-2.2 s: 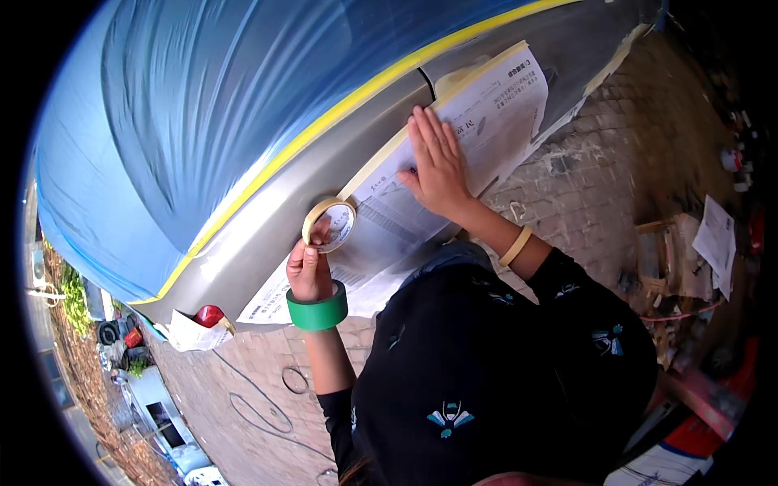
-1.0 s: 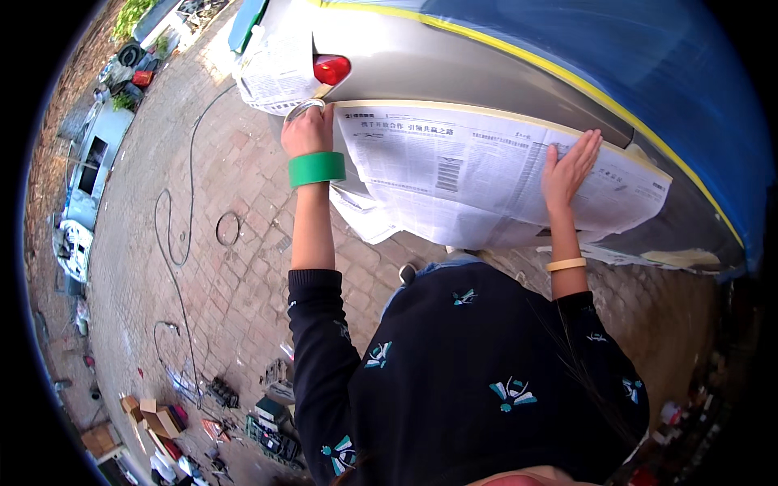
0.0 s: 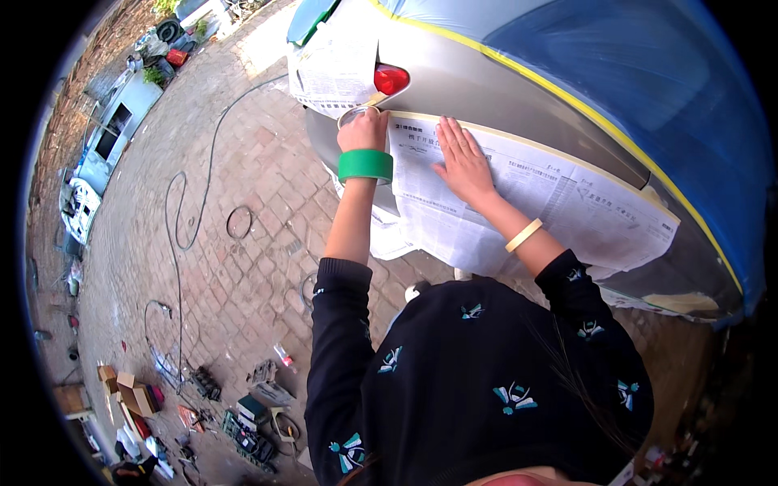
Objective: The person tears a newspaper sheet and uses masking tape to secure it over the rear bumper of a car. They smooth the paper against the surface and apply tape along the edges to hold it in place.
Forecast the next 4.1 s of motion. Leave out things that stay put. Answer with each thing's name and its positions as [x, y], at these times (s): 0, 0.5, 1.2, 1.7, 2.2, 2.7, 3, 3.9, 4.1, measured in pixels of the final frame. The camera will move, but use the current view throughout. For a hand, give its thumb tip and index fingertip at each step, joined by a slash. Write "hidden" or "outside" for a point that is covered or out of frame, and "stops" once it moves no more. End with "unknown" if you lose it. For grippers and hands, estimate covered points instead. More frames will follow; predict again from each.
beige masking tape roll: [357, 118] [359, 122] [317, 180] [298, 313] [225, 302] [154, 289] [137, 291] [92, 282] [84, 285]
green tape roll: [366, 166] [378, 168] [334, 225] [322, 341] [239, 343] [159, 317] [141, 313] [93, 295] [86, 299]
left hand: [388, 113]/[372, 124] [389, 114]/[385, 114] [316, 174]/[316, 171] [303, 311]/[289, 303] [230, 305]/[219, 295] [156, 291]/[149, 287] [137, 292]/[135, 289] [91, 280]/[89, 278] [84, 285]/[83, 284]
right hand: [434, 167]/[440, 128] [399, 156]/[397, 119] [383, 165]/[386, 123] [364, 157]/[364, 133] [221, 296]/[222, 290] [153, 284]/[154, 282] [136, 286]/[136, 284] [93, 279]/[95, 283] [84, 284]/[85, 290]

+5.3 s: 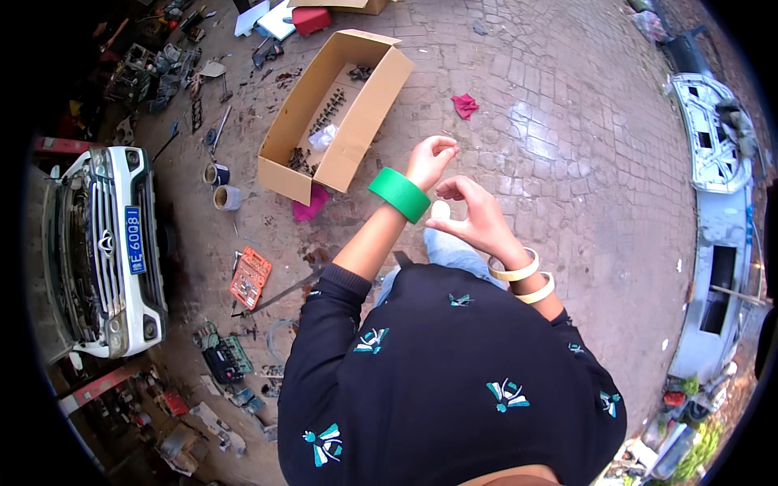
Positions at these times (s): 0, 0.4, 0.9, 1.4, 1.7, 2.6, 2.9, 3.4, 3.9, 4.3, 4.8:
beige masking tape roll: [514, 265] [496, 118] outside outside outside outside outside outside outside outside outside
green tape roll: [400, 194] [408, 96] outside outside outside outside outside outside outside outside outside
left hand: [456, 155]/[458, 148] [446, 80]/[456, 83] outside outside outside outside outside outside outside outside outside
right hand: [434, 220]/[444, 193] [416, 106]/[422, 96] outside outside outside outside outside outside outside outside outside

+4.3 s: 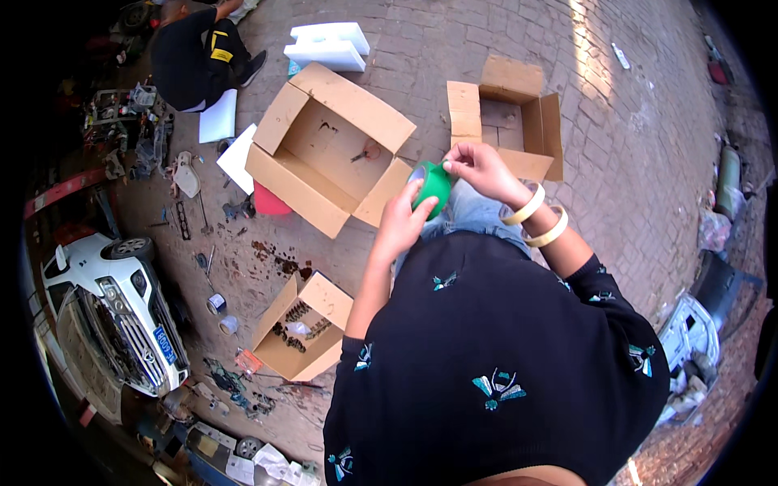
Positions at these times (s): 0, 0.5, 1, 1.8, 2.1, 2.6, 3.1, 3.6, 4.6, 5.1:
beige masking tape roll: [524, 204] [515, 119] outside outside outside outside outside outside outside outside
green tape roll: [429, 190] [403, 112] outside outside outside outside outside outside [196, 6] [196, 6]
left hand: [436, 199]/[429, 185] [416, 125]/[404, 112] outside outside outside outside outside outside outside outside
right hand: [447, 166]/[449, 166] [434, 93]/[434, 100] outside outside outside outside outside outside outside outside

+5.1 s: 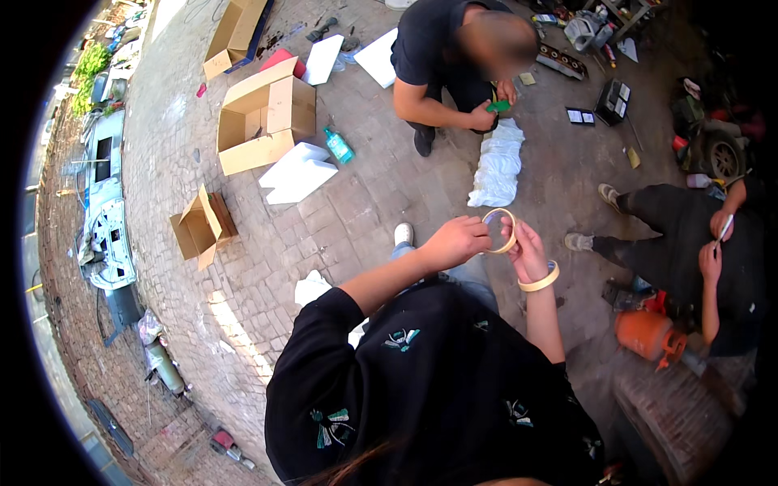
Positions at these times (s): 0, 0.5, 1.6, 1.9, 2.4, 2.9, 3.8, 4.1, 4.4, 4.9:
beige masking tape roll: [498, 231] [412, 196] [437, 244] [446, 247] [458, 245] [465, 240] [482, 234] [499, 243] [530, 250] [557, 235]
left hand: [481, 249]/[484, 245] [398, 228]/[406, 211] [428, 267]/[436, 256] [436, 271]/[443, 262] [445, 269]/[451, 261] [453, 264]/[454, 256] [477, 253]/[479, 247] [497, 263]/[503, 253] [530, 271]/[531, 263] [558, 251]/[558, 247]
right hand: [515, 225]/[504, 219] [409, 227]/[410, 216] [448, 257]/[442, 251] [455, 261]/[450, 252] [467, 257]/[462, 248] [476, 251]/[470, 243] [496, 242]/[499, 239] [512, 253]/[517, 255] [544, 262]/[548, 262] [570, 242]/[573, 244]

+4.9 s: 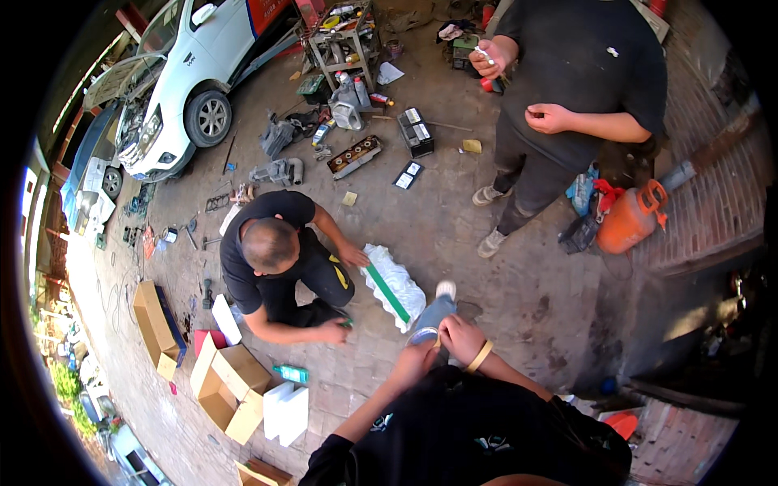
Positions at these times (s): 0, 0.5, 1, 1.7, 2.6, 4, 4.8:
beige masking tape roll: [425, 340] [411, 199] [403, 123] [432, 45] hidden hidden hidden
plastic bottle of orange liquid: hidden hidden hidden [342, 24] [342, 24] [345, 8] [340, 21]
left hand: [438, 350]/[436, 345] [422, 203]/[420, 211] [415, 124]/[415, 125] [442, 43]/[437, 44] [383, 9]/[383, 12] [368, 9]/[368, 11] [373, 7]/[373, 10]
right hand: [442, 331]/[446, 329] [426, 193]/[428, 190] [420, 110]/[422, 108] [444, 40]/[444, 37] outside [349, 12]/[342, 17] [346, 28]/[337, 28]

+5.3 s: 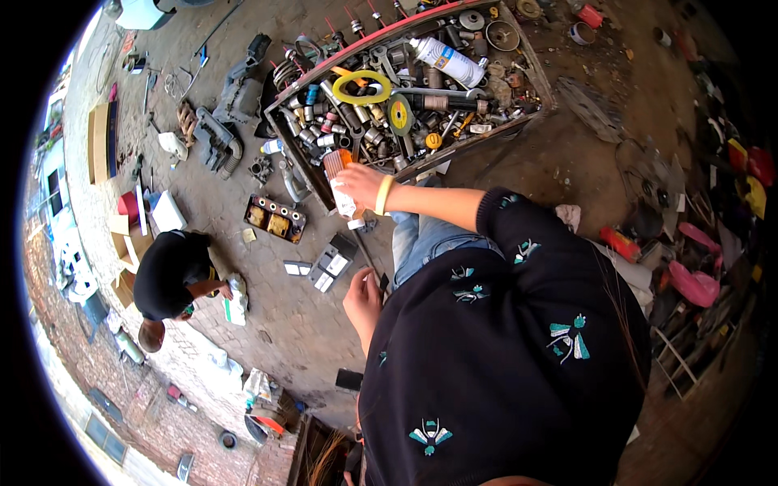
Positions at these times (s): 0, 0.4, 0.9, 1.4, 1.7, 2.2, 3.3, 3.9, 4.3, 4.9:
beige masking tape roll: hidden hidden hidden hidden hidden hidden [400, 396] [347, 414] [304, 419] [280, 419]
air grinder with yellow disc: [432, 104] [430, 104] [426, 108] [399, 125] [392, 132] [378, 132] hidden hidden hidden hidden
left hand: [370, 274]/[371, 272] [371, 270]/[371, 267] [375, 267]/[375, 265] [378, 266]/[378, 264] [378, 267]/[378, 264] [399, 259]/[395, 249] [406, 400]/[387, 400] [351, 415]/[343, 415] [306, 422]/[300, 420] [284, 423]/[281, 418]
right hand: [352, 191]/[342, 187] [439, 117]/[442, 98] [440, 112]/[442, 93] [415, 129]/[424, 123] [411, 148]/[416, 130] [400, 143]/[398, 129] [402, 399]/[397, 387] [347, 419]/[352, 411] [305, 425]/[306, 416] [283, 424]/[282, 416]

